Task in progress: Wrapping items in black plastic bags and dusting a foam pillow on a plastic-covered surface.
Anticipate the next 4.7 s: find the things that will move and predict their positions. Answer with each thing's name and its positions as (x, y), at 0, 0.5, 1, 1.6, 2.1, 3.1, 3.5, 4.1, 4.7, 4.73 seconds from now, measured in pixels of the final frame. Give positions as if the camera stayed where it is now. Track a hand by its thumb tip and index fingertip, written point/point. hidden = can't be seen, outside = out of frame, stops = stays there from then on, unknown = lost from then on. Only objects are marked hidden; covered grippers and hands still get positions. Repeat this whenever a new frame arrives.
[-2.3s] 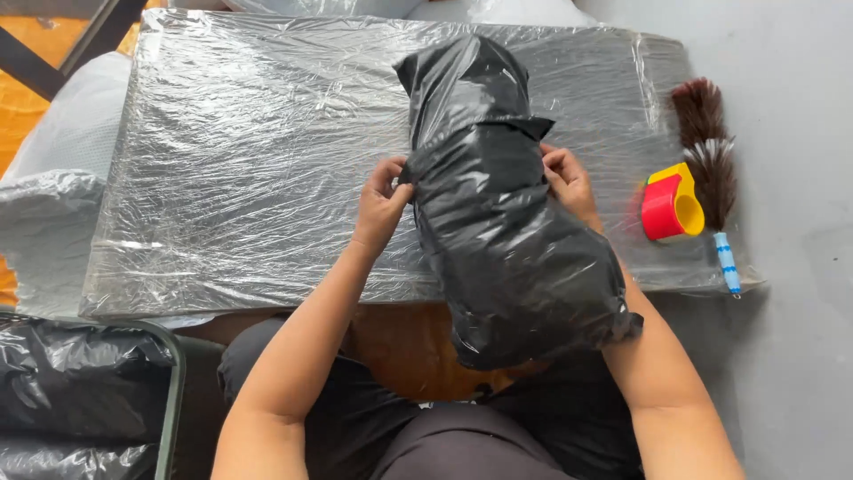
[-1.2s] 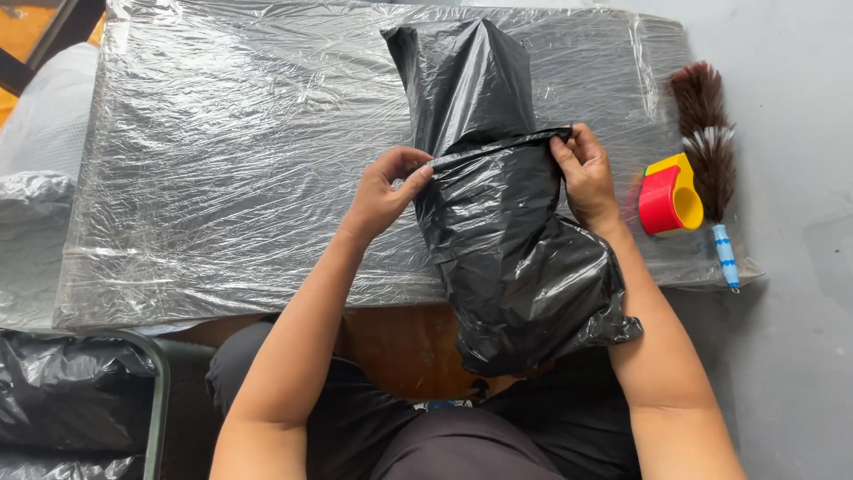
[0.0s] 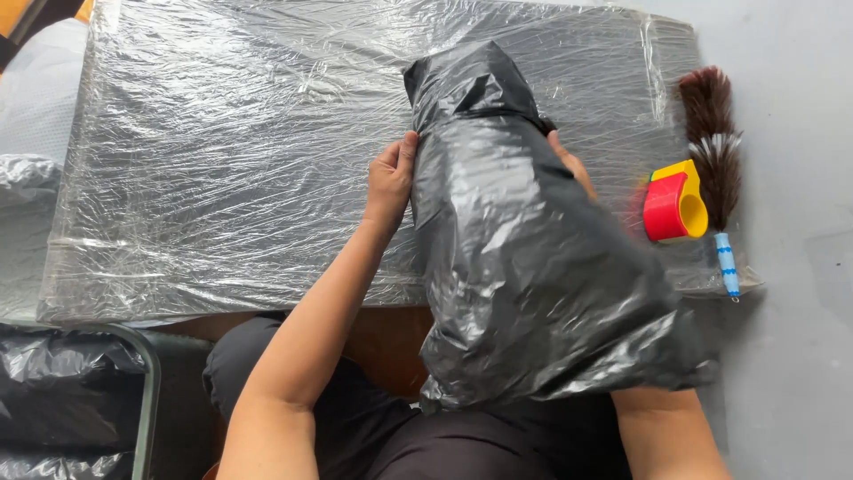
foam pillow in black plastic bags: (520, 233) (498, 90) (503, 91) (519, 90) (510, 89) (495, 94) (485, 93) (496, 99) stops
left hand: (411, 134)/(416, 163) (405, 118)/(414, 144) (409, 126)/(411, 145) (419, 154)/(415, 155) (412, 139)/(418, 153) (415, 153)/(417, 161) (413, 159)/(408, 162) (472, 222)/(409, 145) stops
right hand: (552, 137)/(532, 140) (569, 119)/(558, 116) (574, 159)/(540, 163) (552, 179)/(546, 191) (604, 109)/(570, 129) (596, 82)/(573, 91) (579, 91)/(561, 95) (571, 112)/(558, 108) (561, 114)/(553, 105) (561, 115)/(553, 105)

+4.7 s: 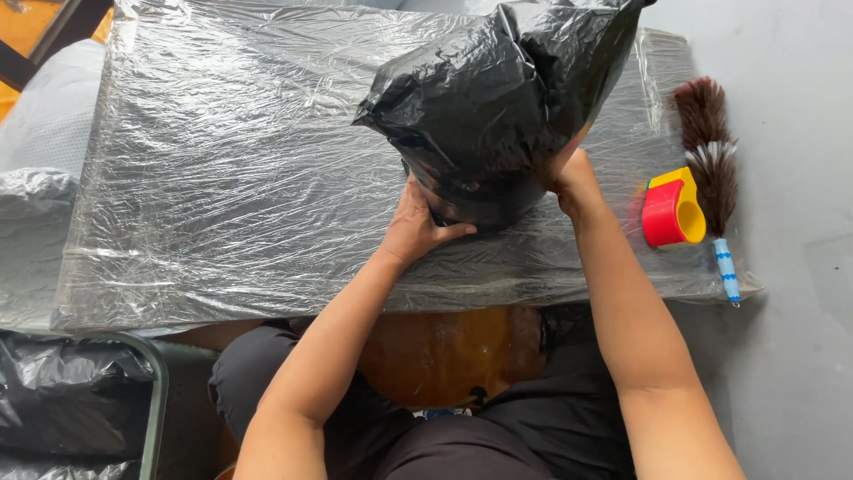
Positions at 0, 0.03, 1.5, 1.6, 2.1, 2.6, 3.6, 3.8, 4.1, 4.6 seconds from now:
foam pillow in black plastic bags: (496, 113) (497, 114) (505, 166) (503, 166) (515, 146) (512, 156) (503, 154) (507, 154) stops
left hand: (475, 236)/(417, 160) (475, 235)/(418, 160) (420, 171)/(440, 118) (429, 164)/(425, 108) (446, 146)/(431, 147) (441, 177)/(442, 183) (468, 203)/(460, 192) (471, 207)/(455, 202) (466, 203)/(447, 204) (468, 203)/(432, 198)
right hand: (560, 127)/(552, 118) (560, 128)/(552, 119) (574, 117)/(578, 105) (577, 113)/(575, 107) (606, 107)/(602, 113) (607, 192)/(624, 170) (525, 205)/(533, 198) (527, 204)/(540, 201) (524, 217)/(541, 213) (536, 208)/(567, 206)

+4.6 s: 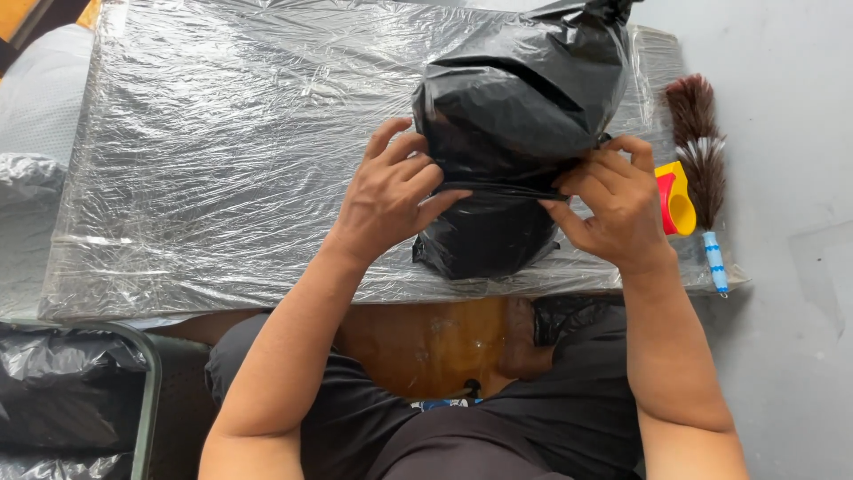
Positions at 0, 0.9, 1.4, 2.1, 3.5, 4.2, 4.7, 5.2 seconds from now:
foam pillow in black plastic bags: (507, 147) (517, 159) (518, 160) (517, 169) (516, 212) (516, 225) (512, 208) (521, 198)
left hand: (469, 190)/(433, 185) (463, 202)/(460, 182) (403, 144)/(402, 155) (419, 152)/(425, 132) (611, 126)/(528, 145) (622, 104)/(550, 142) (427, 145)/(421, 140) (419, 218)/(423, 240)
right hand: (536, 195)/(566, 194) (590, 148)/(581, 128) (601, 154)/(597, 135) (602, 200)/(589, 186) (576, 177)/(578, 184) (565, 148)/(576, 167) (573, 131)/(588, 151) (589, 91)/(588, 101)

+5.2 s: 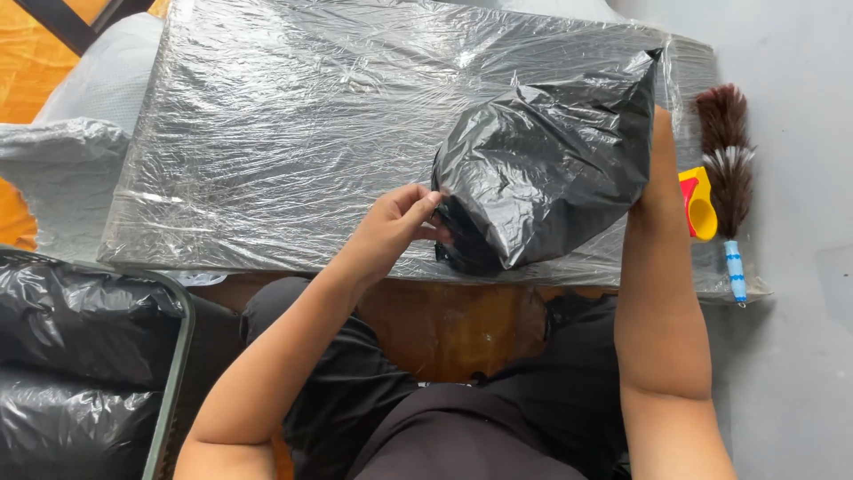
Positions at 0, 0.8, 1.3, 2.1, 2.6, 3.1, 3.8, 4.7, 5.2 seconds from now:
foam pillow in black plastic bags: (536, 180) (541, 199) (498, 212) (505, 223) (503, 231) (510, 236) (483, 163) (474, 162) (470, 159)
left hand: (438, 190)/(441, 212) (468, 193)/(452, 214) (464, 211)/(451, 230) (478, 241)/(464, 253) (485, 256)/(469, 267) (491, 286)/(479, 295) (480, 238)/(456, 191) (436, 193)/(431, 193) (441, 198)/(434, 201)
right hand: (609, 83)/(608, 93) (762, 51)/(737, 26) (494, 206)/(494, 168) (488, 271)/(501, 247) (494, 279)/(517, 259) (528, 282)/(541, 257) (463, 215)/(498, 207) (488, 204)/(495, 220) (507, 190)/(504, 214)

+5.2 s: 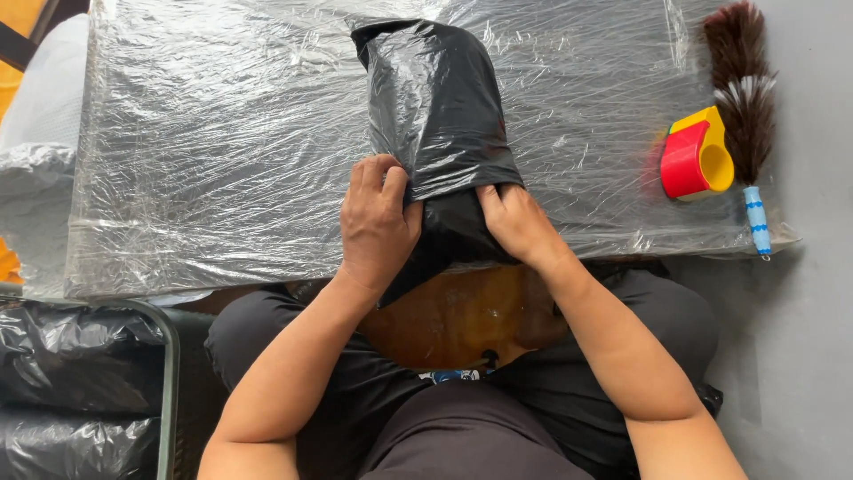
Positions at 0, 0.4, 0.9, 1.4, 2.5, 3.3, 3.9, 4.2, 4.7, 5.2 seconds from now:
foam pillow in black plastic bags: (437, 140) (436, 141) (429, 142) (432, 139) (422, 134) (421, 129) (423, 136) (432, 138) (437, 123) (419, 134)
left hand: (410, 188)/(401, 193) (409, 190)/(399, 195) (421, 184)/(423, 174) (431, 191)/(430, 198) (448, 217)/(415, 177) (450, 217)/(415, 178) (389, 206)/(370, 187) (382, 181)/(378, 177) (440, 156)/(433, 87) (431, 197)/(423, 170)
right hand: (482, 171)/(486, 194) (489, 169)/(491, 172) (462, 169)/(456, 177) (484, 173)/(479, 186) (499, 161)/(496, 177) (446, 195)/(466, 168) (467, 222)/(481, 160) (468, 218)/(492, 168) (480, 197)/(485, 181) (484, 228)/(479, 228)

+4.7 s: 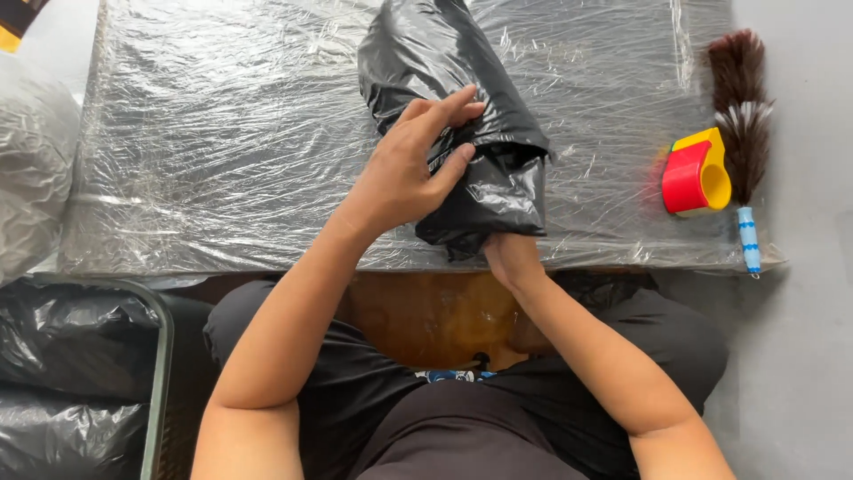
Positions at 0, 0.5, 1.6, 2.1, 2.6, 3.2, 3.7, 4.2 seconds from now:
foam pillow in black plastic bags: (460, 123) (439, 132) (453, 133) (469, 133) (460, 130) (465, 131) (472, 113) (470, 109)
left hand: (466, 154)/(467, 86) (449, 194)/(444, 168) (457, 227)/(455, 230) (437, 217)/(433, 230) (446, 243)/(453, 236) (429, 234)/(424, 230) (389, 188)/(382, 182) (466, 256)/(473, 226)
right hand: (492, 199)/(498, 184) (494, 230)/(488, 229) (535, 213)/(533, 213) (542, 233)/(548, 232) (477, 247)/(500, 172) (493, 233)/(513, 161) (455, 224)/(495, 166) (485, 202)/(482, 190)

